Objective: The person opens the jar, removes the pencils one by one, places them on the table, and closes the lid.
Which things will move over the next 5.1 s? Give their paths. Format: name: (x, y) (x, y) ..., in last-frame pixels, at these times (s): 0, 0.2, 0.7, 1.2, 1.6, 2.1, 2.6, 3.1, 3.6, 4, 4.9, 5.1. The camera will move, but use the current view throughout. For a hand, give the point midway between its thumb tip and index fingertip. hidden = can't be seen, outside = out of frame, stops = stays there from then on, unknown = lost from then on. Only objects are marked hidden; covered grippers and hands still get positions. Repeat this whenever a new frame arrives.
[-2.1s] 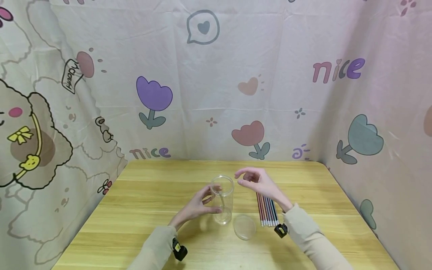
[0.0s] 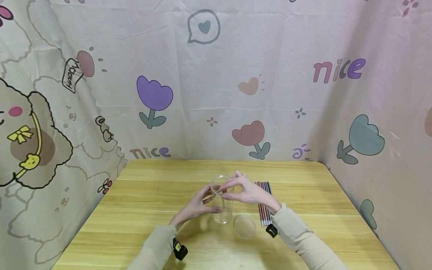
yellow pencil: (223, 204) (223, 204) (222, 204) (220, 203) (221, 202) (224, 200) (226, 197) (229, 191) (233, 185) (240, 177) (247, 170) (252, 168)
right hand: (213, 197) (214, 197) (214, 199) (216, 197) (217, 195) (220, 191) (223, 182) (231, 173) (232, 176) (241, 169) (251, 158) (251, 161)

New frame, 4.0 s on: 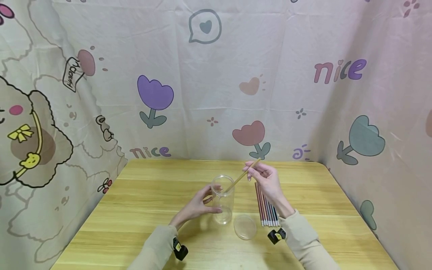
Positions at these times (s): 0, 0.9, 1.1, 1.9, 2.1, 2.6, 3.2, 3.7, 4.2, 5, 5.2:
yellow pencil: (241, 177) (248, 170) (252, 168) (265, 167) (268, 167) (271, 171) (271, 174) (273, 178) (276, 184) (277, 190) (278, 193)
right hand: (241, 169) (252, 158) (252, 161) (266, 157) (268, 158) (268, 160) (266, 163) (266, 166) (267, 173) (269, 183) (270, 184)

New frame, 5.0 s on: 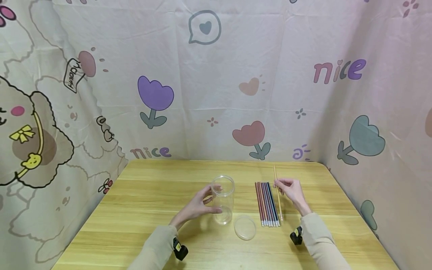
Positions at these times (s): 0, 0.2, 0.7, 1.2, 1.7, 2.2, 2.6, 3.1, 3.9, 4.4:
yellow pencil: (277, 191) (278, 192) (279, 196) (279, 198) (277, 199) (277, 200) (276, 201) (278, 204) stops
right hand: (269, 183) (270, 184) (270, 188) (271, 191) (270, 194) (269, 195) (269, 196) (270, 196) (265, 193) (257, 196)

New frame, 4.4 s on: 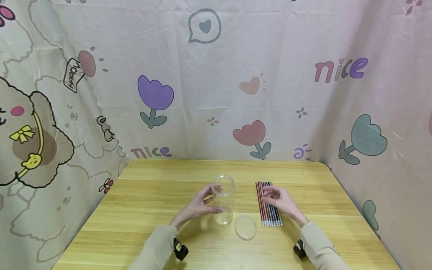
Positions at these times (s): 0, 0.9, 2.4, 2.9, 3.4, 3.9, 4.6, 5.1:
clear round jar lid: (246, 228) (246, 228) (244, 226) (248, 205) (248, 189) (238, 183) (227, 182) (223, 184)
right hand: (258, 196) (242, 225) (240, 226) (241, 208) (243, 189) (232, 184) (221, 183) (216, 185)

